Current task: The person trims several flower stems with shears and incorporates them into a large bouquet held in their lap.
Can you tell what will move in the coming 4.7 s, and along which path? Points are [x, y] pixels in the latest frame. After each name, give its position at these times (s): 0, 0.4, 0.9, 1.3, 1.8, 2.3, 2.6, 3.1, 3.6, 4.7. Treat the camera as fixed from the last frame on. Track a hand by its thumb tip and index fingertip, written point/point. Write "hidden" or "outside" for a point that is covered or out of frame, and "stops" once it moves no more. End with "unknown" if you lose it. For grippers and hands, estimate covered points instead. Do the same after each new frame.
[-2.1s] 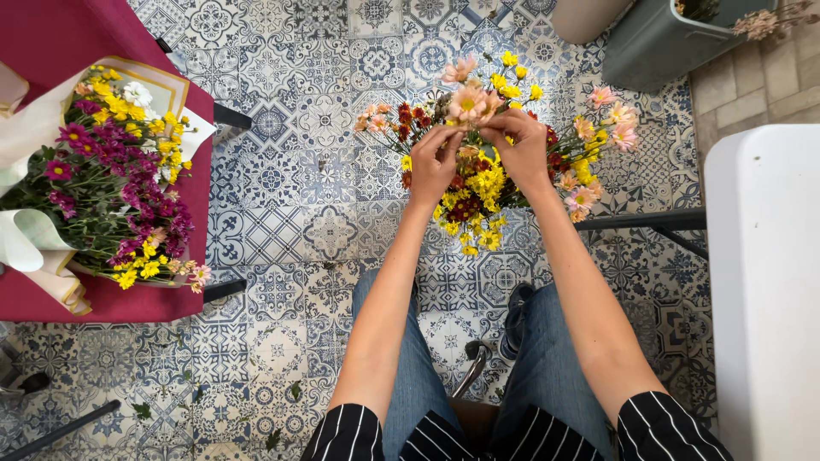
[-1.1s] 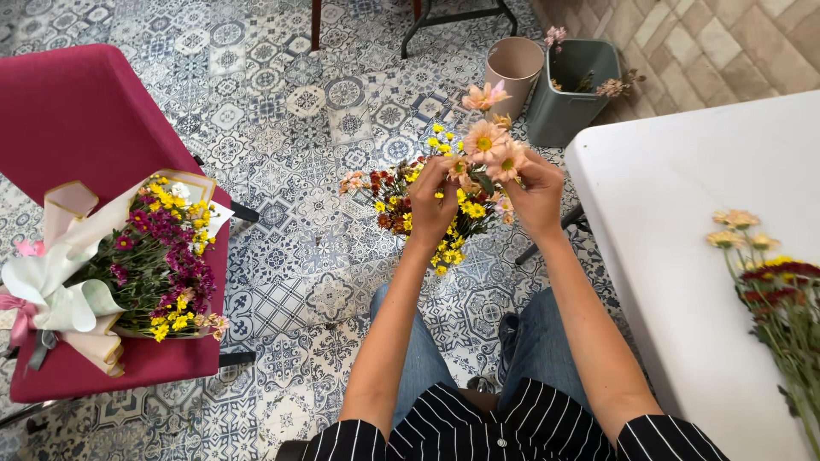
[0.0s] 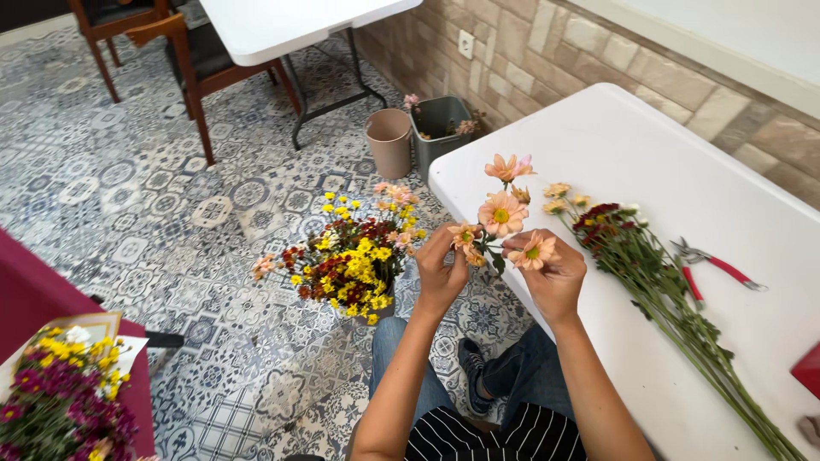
peach chrysanthemum stem: [500, 228] [560, 252] [603, 275] [625, 263] [617, 254] [618, 292] [639, 296] [665, 317] [653, 309] [646, 313]
red-handled pruning shears: [705, 266] [705, 266] [705, 266] [705, 266] [705, 266] [705, 266] [705, 266] [705, 266] [705, 266] [719, 280]
left hand: [460, 232]/[476, 228] [528, 251]/[540, 255] [589, 246]/[608, 266] [575, 215]/[581, 219] [547, 185]/[554, 184] [556, 233]/[564, 235] [567, 241]/[578, 242] [701, 350]/[689, 347] [660, 316]/[652, 316] [666, 322]/[644, 311]
right hand: [506, 246]/[508, 248] [561, 286]/[572, 281] [590, 371]/[607, 347] [639, 373]/[646, 355] [644, 332]/[652, 311] [684, 379]/[683, 360] [730, 399]/[727, 383] [752, 390]/[746, 380] [744, 399]/[742, 388] [699, 306]/[738, 275]

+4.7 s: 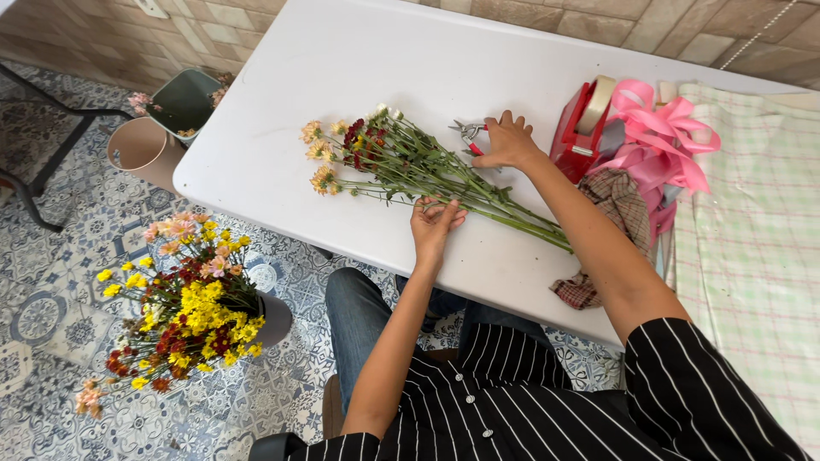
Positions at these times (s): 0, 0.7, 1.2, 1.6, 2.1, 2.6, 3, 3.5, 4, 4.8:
peach chrysanthemum stem: [439, 201] [441, 196] [444, 192] [448, 191] [448, 189] [447, 188] [447, 189] [442, 184] [440, 169] [447, 144]
red-handled pruning shears: [477, 134] [513, 118] [575, 237] [589, 289] [629, 305] [631, 302] [633, 300] [602, 200] [498, 128] [515, 142]
left hand: [455, 200]/[439, 200] [452, 202]/[438, 201] [450, 195]/[438, 196] [446, 188]/[431, 192] [447, 187]/[432, 190] [449, 187]/[434, 190] [449, 187]/[434, 189] [459, 186]/[443, 183] [468, 170]/[462, 177] [354, 224]/[359, 227]
right hand: [474, 167]/[487, 122] [498, 134]/[527, 109] [568, 236]/[554, 223] [582, 286]/[571, 275] [624, 293]/[610, 288] [626, 286]/[614, 287] [621, 290]/[617, 298] [588, 208]/[610, 189] [485, 144]/[505, 121] [451, 127]/[458, 113]

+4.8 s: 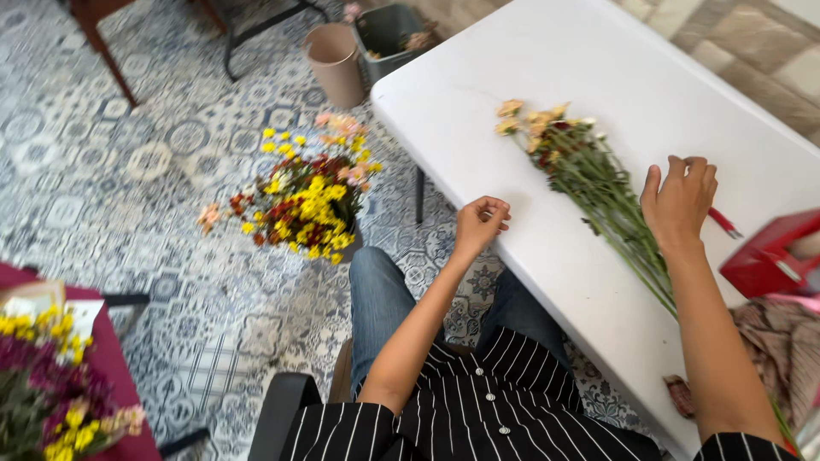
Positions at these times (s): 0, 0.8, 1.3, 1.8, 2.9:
pale pink chrysanthemum stem: [355, 175] [355, 175] [355, 175] [358, 176] [340, 196]
left hand: [507, 205]/[508, 210] [318, 241]/[321, 233] [332, 223]/[323, 215] [359, 192]/[356, 184] [330, 201]/[337, 193]
right hand: [656, 169]/[671, 159] [364, 203]/[362, 198] [366, 201]/[367, 195] [365, 190]/[363, 188] [366, 200]/[360, 189]

